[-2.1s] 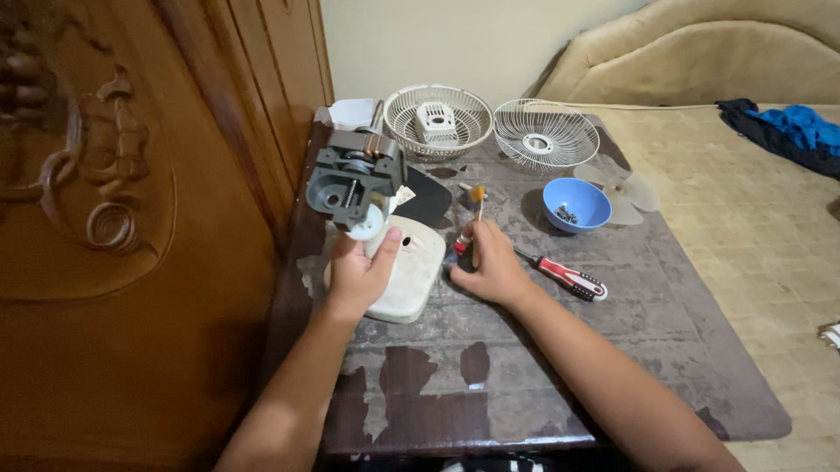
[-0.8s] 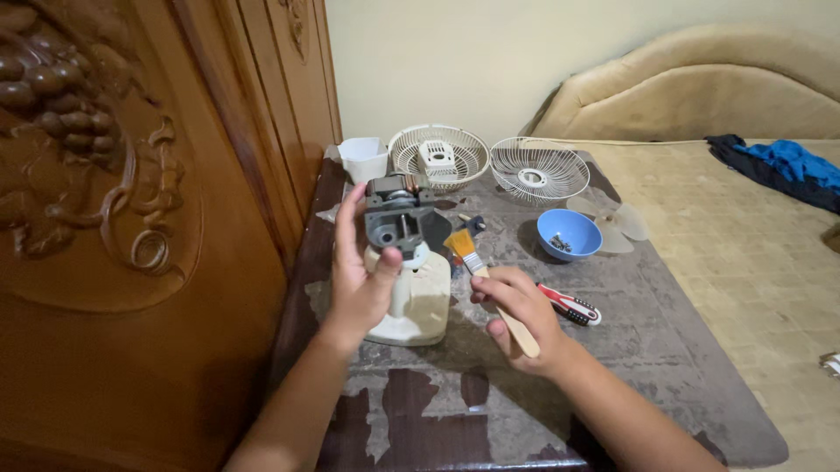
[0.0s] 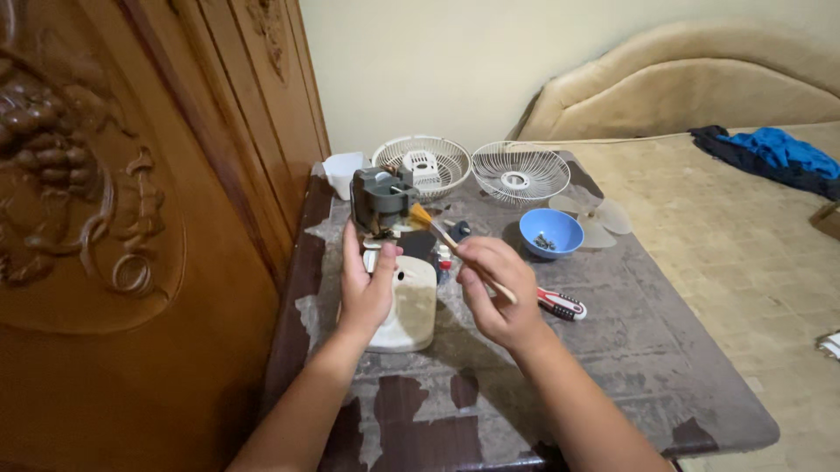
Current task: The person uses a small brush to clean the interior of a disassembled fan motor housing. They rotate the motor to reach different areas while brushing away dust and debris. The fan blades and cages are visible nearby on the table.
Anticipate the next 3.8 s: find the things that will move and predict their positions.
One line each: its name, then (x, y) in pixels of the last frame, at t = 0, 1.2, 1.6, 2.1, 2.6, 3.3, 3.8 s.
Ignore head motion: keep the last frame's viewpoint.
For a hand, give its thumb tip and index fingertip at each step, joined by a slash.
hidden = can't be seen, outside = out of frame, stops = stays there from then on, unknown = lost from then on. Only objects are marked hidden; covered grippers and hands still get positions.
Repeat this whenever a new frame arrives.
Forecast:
small wooden brush with orange bristles: (462, 253) (452, 230) (456, 234) (461, 238) (460, 234) (463, 239) (459, 233)
left hand: (390, 245)/(364, 212) (395, 252)/(350, 212) (395, 255)/(352, 211) (395, 254)/(351, 212) (397, 264)/(361, 223) (405, 277)/(371, 232) (406, 277)/(376, 231)
right hand: (470, 269)/(465, 251) (450, 243)/(445, 226) (456, 246)/(448, 232) (460, 243)/(453, 233) (465, 237)/(454, 228) stops

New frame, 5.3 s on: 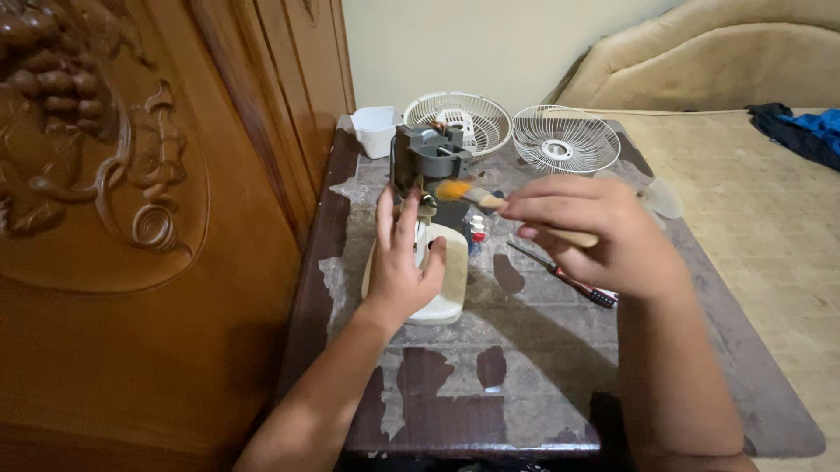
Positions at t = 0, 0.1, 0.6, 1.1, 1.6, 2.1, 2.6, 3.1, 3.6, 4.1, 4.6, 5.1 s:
small wooden brush with orange bristles: (514, 212) (512, 210) (528, 209) (520, 221) (497, 225) (492, 221) (509, 214) (521, 210) (502, 206) (471, 220) (452, 226) (447, 226)
left hand: (440, 243)/(413, 191) (438, 244)/(411, 190) (439, 244)/(410, 190) (443, 244)/(411, 192) (446, 244)/(412, 191) (441, 245)/(410, 192) (442, 247)/(410, 193) (444, 250)/(412, 193) (451, 246)/(413, 190) (447, 248)/(409, 192) (446, 251)/(431, 202) (445, 245)/(392, 191)
right hand: (525, 229)/(508, 215) (527, 229)/(511, 214) (537, 226)/(518, 210) (526, 238)/(512, 222) (506, 251)/(495, 227) (501, 245)/(490, 224) (511, 232)/(503, 213) (513, 220)/(509, 200) (497, 223)/(497, 203) (473, 240)/(470, 215) (447, 243)/(452, 217) (442, 246)/(446, 222)

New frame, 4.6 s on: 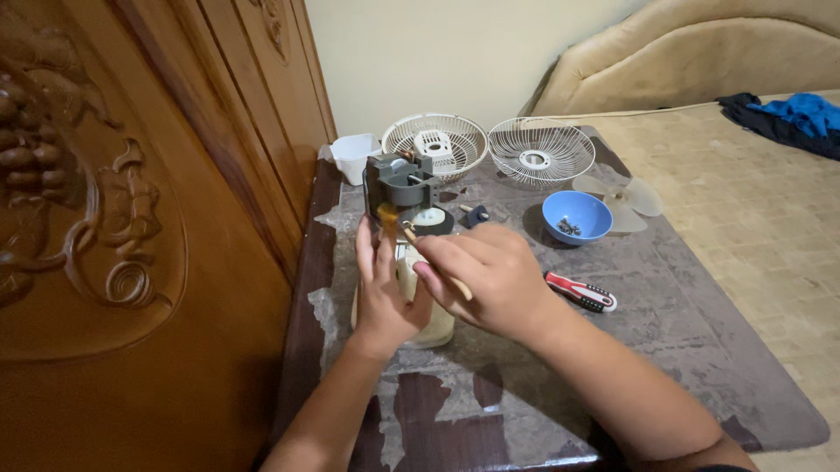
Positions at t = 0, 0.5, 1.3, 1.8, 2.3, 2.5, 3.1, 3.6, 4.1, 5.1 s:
small wooden brush with orange bristles: (423, 250) (419, 251) (404, 259) (408, 263) (415, 259) (426, 251) (425, 261) (422, 264) (413, 263) (422, 264)
left hand: (428, 271)/(406, 225) (425, 266)/(367, 218) (421, 262)/(362, 219) (440, 281)/(363, 226) stops
right hand: (420, 267)/(421, 242) (416, 270)/(417, 247) (407, 279)/(403, 258) (404, 279)/(402, 260) (419, 281)/(413, 258) (427, 271)/(429, 254) (438, 284)/(420, 259) (455, 303)/(418, 262) (440, 302)/(406, 261) (430, 293)/(413, 265)

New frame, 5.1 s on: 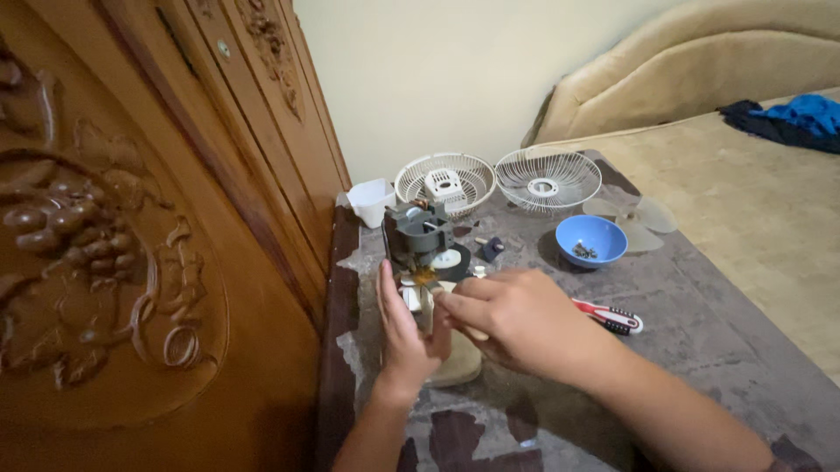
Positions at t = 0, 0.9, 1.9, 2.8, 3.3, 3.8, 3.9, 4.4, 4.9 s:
small wooden brush with orange bristles: (446, 302) (438, 302) (436, 295) (422, 291) (444, 258) (428, 155) (423, 157) (438, 151) (433, 156)
left hand: (446, 305)/(381, 266) (447, 305)/(383, 263) (450, 306)/(384, 264) (446, 304)/(401, 259) (441, 298)/(386, 261) stops
right hand: (457, 329)/(439, 304) (442, 322)/(432, 296) (429, 324)/(433, 297) (430, 331)/(422, 290) (443, 269)/(444, 249) (434, 123)/(431, 140) (426, 129)/(426, 149) (432, 105)/(437, 134) (434, 112)/(435, 140)

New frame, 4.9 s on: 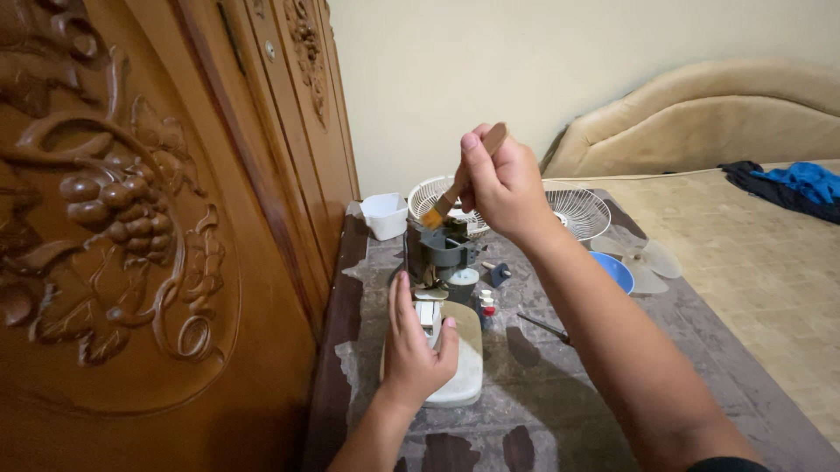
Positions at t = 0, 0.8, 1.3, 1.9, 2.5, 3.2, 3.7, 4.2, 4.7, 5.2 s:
small wooden brush with orange bristles: (463, 178) (484, 174) (475, 182) (472, 183) (456, 194) (463, 192) (507, 221) (545, 239) (545, 253) (529, 256)
right hand: (470, 137)/(466, 164) (499, 131)/(488, 150) (492, 149)/(479, 161) (488, 155)/(476, 168) (461, 167)/(451, 182) (473, 160)/(464, 181) (523, 203)/(507, 212) (564, 231)/(545, 233) (558, 229)/(540, 245) (532, 240)/(524, 248)

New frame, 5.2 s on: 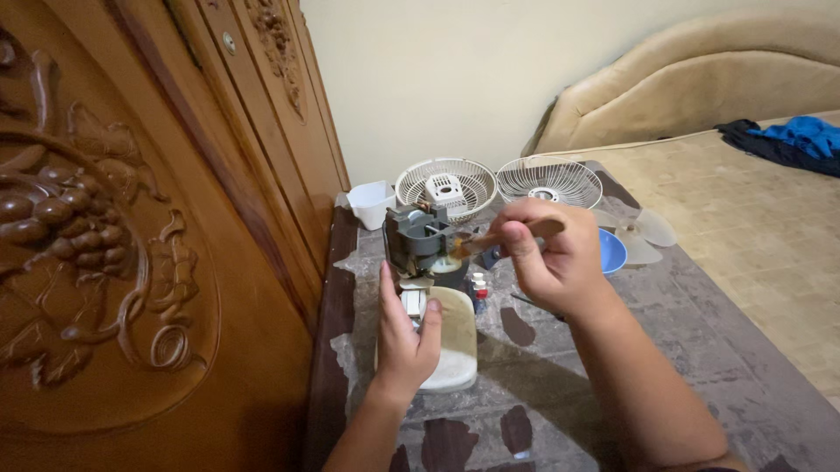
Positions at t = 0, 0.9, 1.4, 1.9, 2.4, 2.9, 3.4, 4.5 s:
small wooden brush with orange bristles: (504, 236) (500, 249) (494, 256) (499, 256) stops
right hand: (505, 220)/(499, 229) (498, 248)/(493, 248) (489, 253)/(483, 252) (501, 264)/(492, 252) (488, 261)/(488, 256) (483, 259)/(487, 257) (494, 260)/(494, 254) (488, 264)/(494, 261)

